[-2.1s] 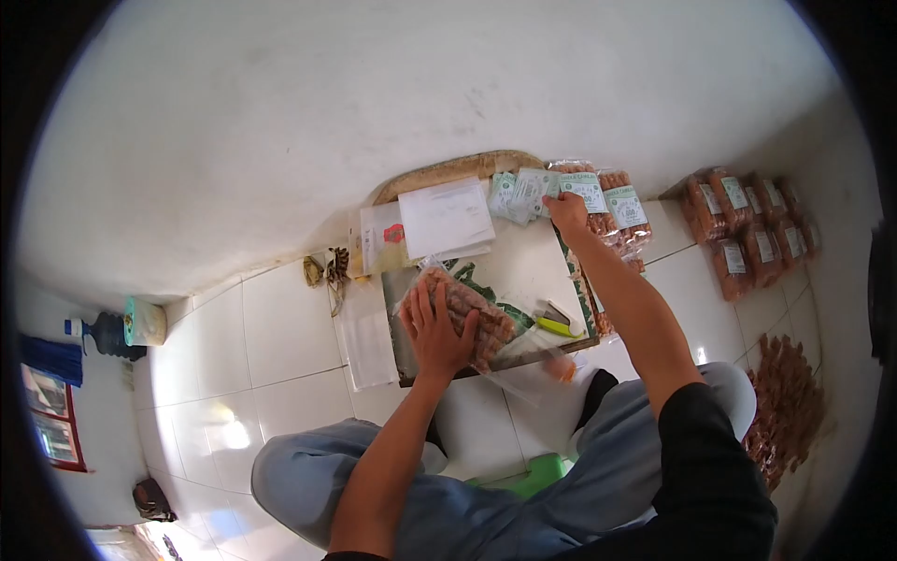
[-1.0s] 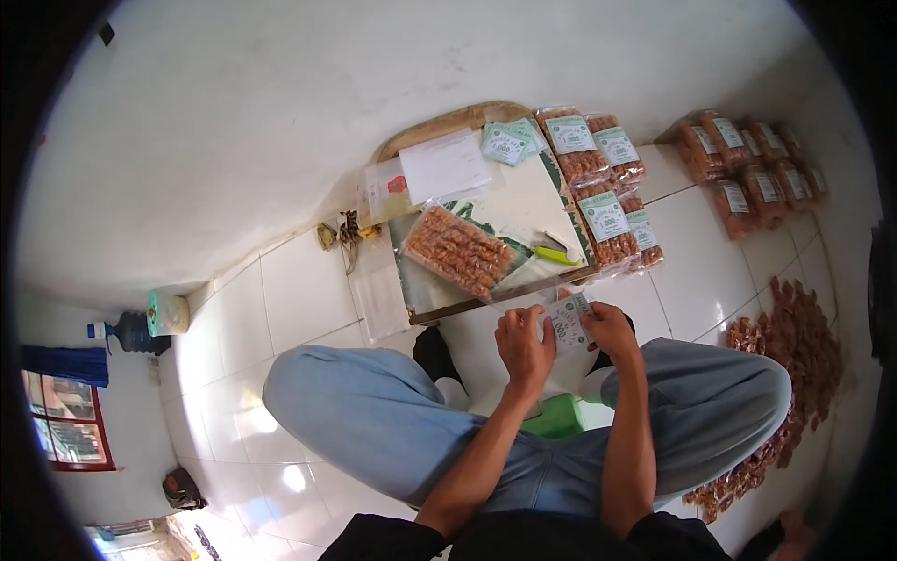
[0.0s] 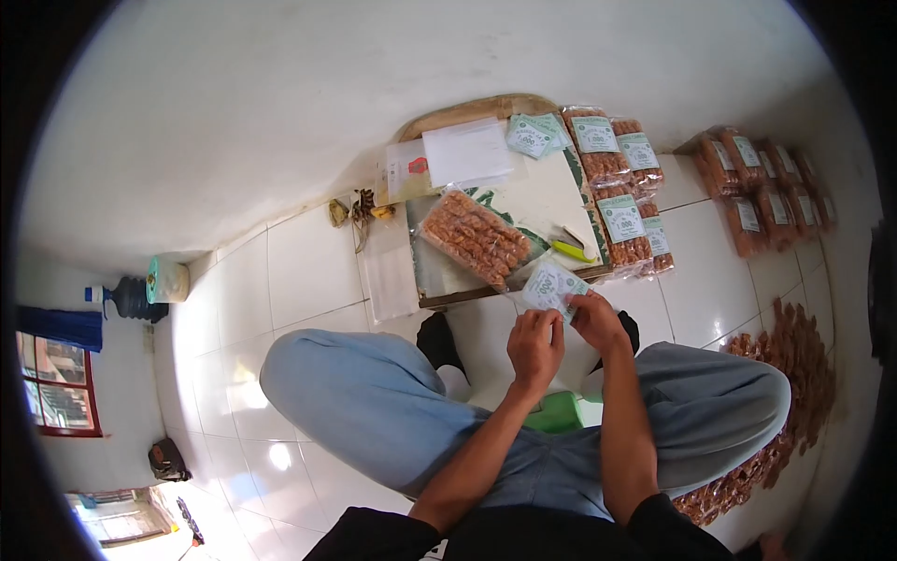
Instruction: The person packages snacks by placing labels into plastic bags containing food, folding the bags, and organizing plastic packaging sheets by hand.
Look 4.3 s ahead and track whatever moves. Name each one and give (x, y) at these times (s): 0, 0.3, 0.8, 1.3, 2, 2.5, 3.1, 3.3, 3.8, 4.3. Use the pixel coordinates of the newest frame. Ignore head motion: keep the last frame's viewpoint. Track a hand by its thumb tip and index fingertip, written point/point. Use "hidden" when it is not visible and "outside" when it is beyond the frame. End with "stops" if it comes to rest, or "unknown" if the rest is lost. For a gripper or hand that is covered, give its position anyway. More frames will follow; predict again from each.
green and white paper label: (554, 290) (537, 284) (536, 278) (531, 279) (526, 276) (520, 272) (518, 270) (522, 272) (511, 263) (508, 259)
right hand: (570, 296)/(562, 285) (552, 288)/(541, 278) (543, 278)/(534, 271) (543, 276)/(531, 275) (536, 272)/(530, 269) (523, 271)/(521, 272) (522, 280)/(522, 282) (525, 279)/(525, 277) (518, 268)/(519, 281) (514, 263)/(518, 281)

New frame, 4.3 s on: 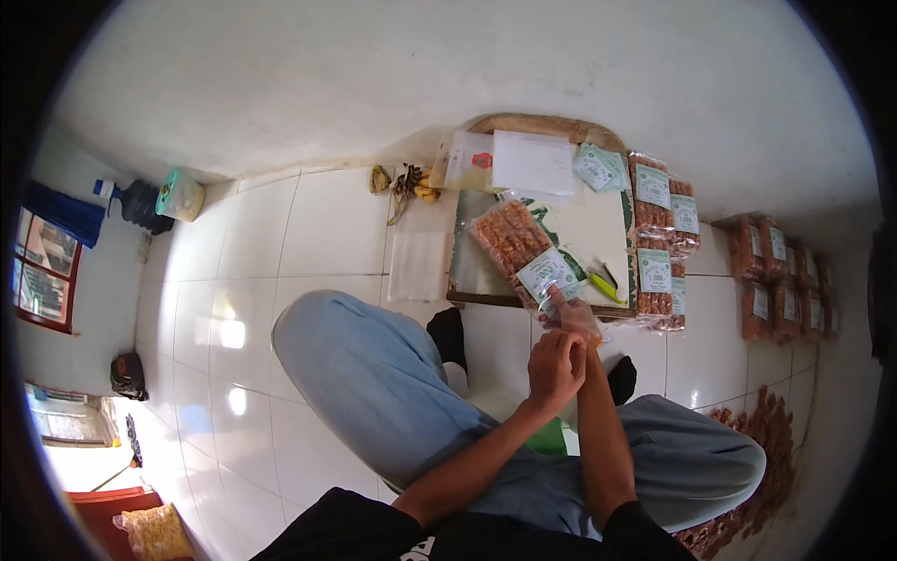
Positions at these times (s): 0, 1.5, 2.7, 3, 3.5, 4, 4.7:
green and white paper label: (547, 278) (542, 267) (534, 254) (535, 257) (534, 254) (531, 247) (527, 248)
left hand: (581, 347)/(579, 343) (511, 229)/(496, 206) (509, 226)/(497, 206) (507, 226)/(497, 208) (520, 234)/(497, 206) (529, 249)/(496, 206) (508, 222)/(494, 203)
right hand: (553, 283)/(549, 301) (557, 320)/(544, 283) (547, 300)/(530, 269) (555, 302)/(541, 270) (553, 298)/(541, 268) (561, 298)/(549, 268) (556, 296)/(549, 270)

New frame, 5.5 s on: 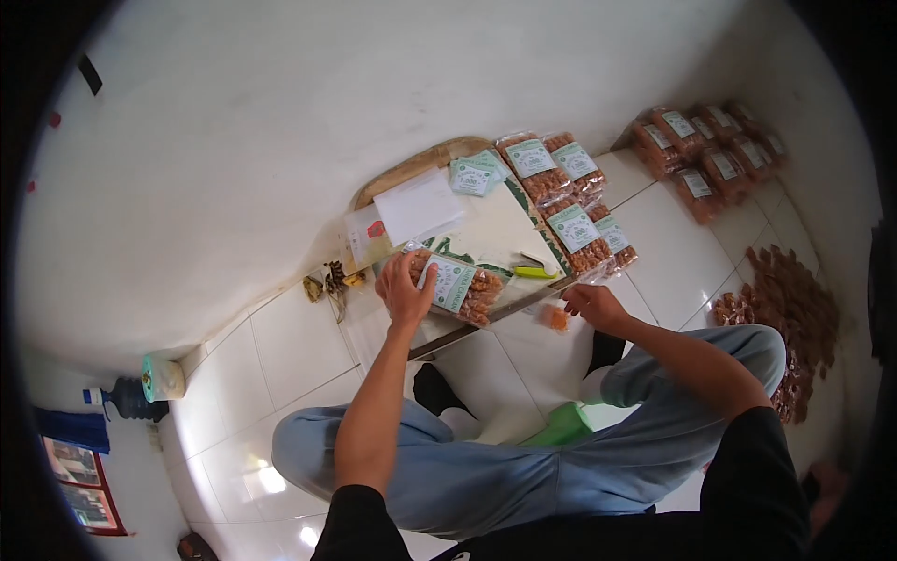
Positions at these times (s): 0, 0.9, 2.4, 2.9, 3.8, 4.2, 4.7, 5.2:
clear plastic bag of brown snacks: (457, 286) (447, 299) (433, 261) (426, 252) stops
green and white paper label: (448, 282) (444, 300) (449, 288) (448, 285) (446, 279) (443, 280) stops
left hand: (435, 269)/(414, 251) (445, 322)/(433, 269) (439, 274)/(404, 253) (429, 280)/(391, 256) (427, 272)/(393, 258) stops
right hand: (563, 303)/(564, 299) (514, 253)/(517, 255) (427, 196)/(415, 171) (442, 194)/(431, 181) (411, 180)/(419, 151) (437, 187)/(423, 166) (415, 243)/(414, 212) (432, 235)/(422, 211)

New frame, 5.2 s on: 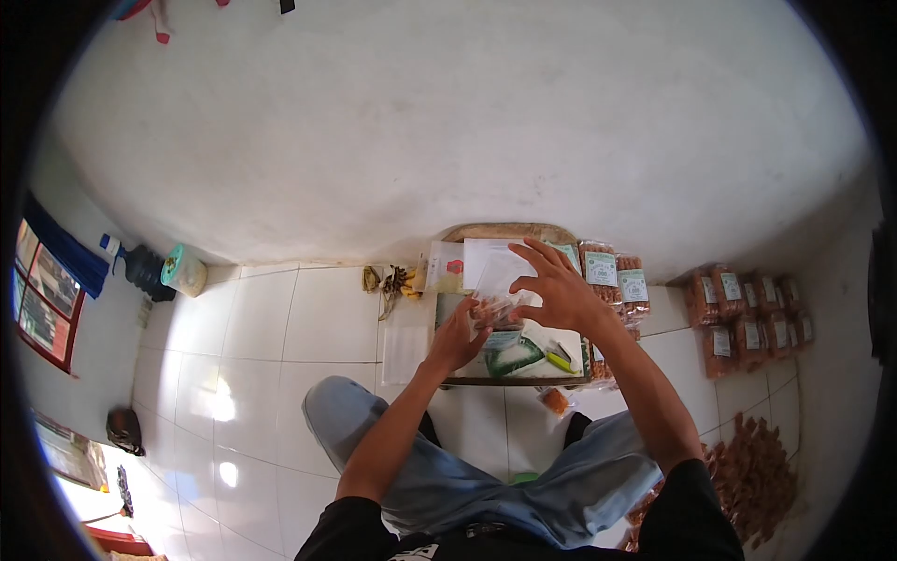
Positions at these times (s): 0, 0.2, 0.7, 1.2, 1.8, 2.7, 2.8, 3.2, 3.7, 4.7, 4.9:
left hand: (488, 330)/(472, 302) (489, 329)/(474, 297) (494, 329)/(487, 303) (495, 327)/(494, 305) (494, 328)/(500, 308) (481, 319)/(484, 311) (482, 318)/(481, 311) (479, 315)/(471, 291) (486, 319)/(484, 308) stops
right hand: (518, 313)/(519, 293) (520, 311)/(519, 295) (520, 314)/(525, 304) (528, 280)/(531, 261) (525, 314)/(531, 300) (522, 319)/(520, 300) (515, 316)/(513, 301) (521, 290)/(519, 282) (506, 306)/(503, 300) (518, 315)/(513, 310) (517, 311)/(511, 307)

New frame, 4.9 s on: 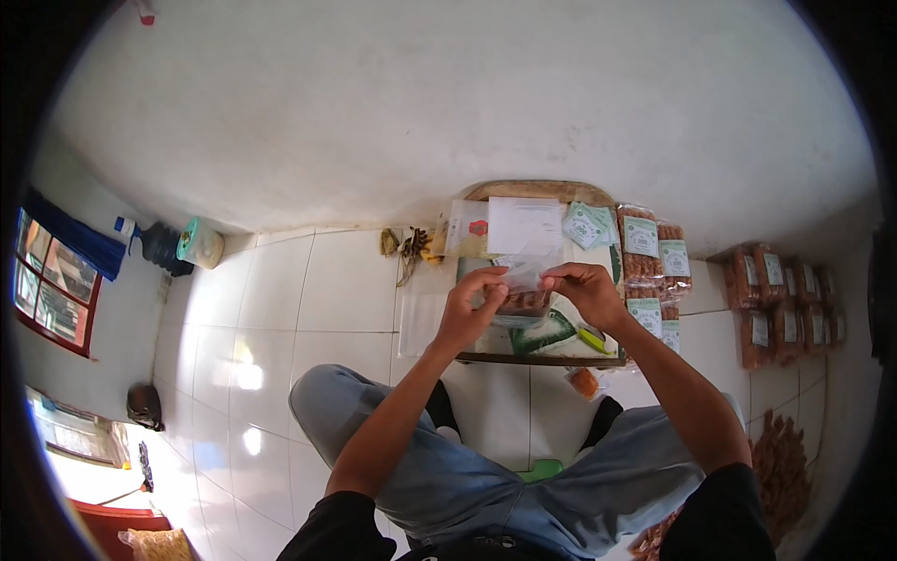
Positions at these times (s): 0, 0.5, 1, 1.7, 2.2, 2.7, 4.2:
left hand: (504, 289)/(503, 282) (514, 302)/(506, 277) (527, 312)/(526, 289) (539, 314)/(532, 297) (526, 286)/(522, 274) (519, 279)/(518, 273) (518, 278)/(520, 272)
right hand: (547, 283)/(540, 276) (550, 279)/(544, 275) (544, 290)/(545, 275) (540, 271)/(533, 269) (554, 250)/(548, 252) (553, 286)/(550, 274) (560, 274)/(552, 273)

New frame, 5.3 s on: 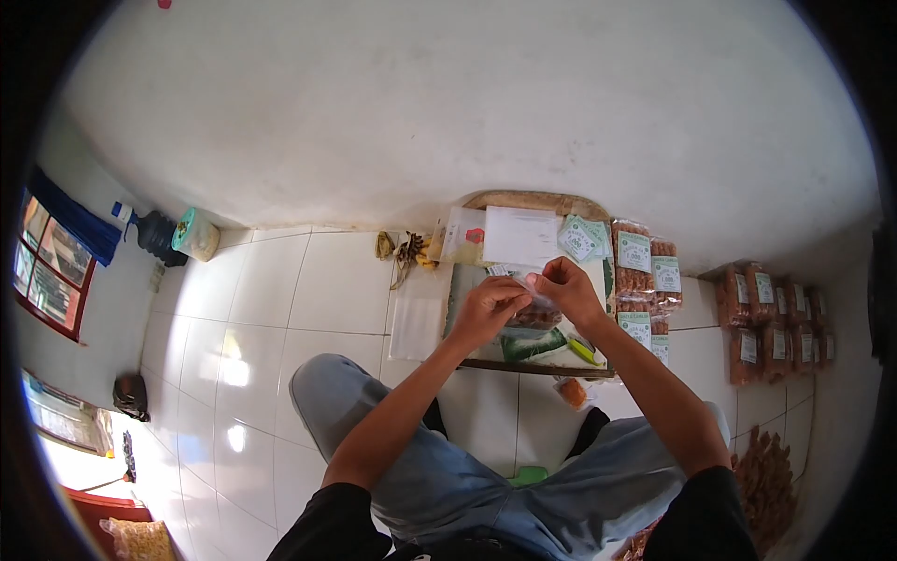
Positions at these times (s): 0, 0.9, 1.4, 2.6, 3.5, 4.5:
left hand: (526, 301)/(527, 293) (517, 289)/(518, 284) (519, 290)/(508, 264) (510, 284)/(505, 290) (514, 289)/(512, 285) (514, 288)/(513, 282)
right hand: (535, 272)/(539, 273) (546, 302)/(545, 288) (549, 294)/(546, 285) (552, 290)/(548, 276) (551, 296)/(552, 295) (551, 282)/(554, 279)

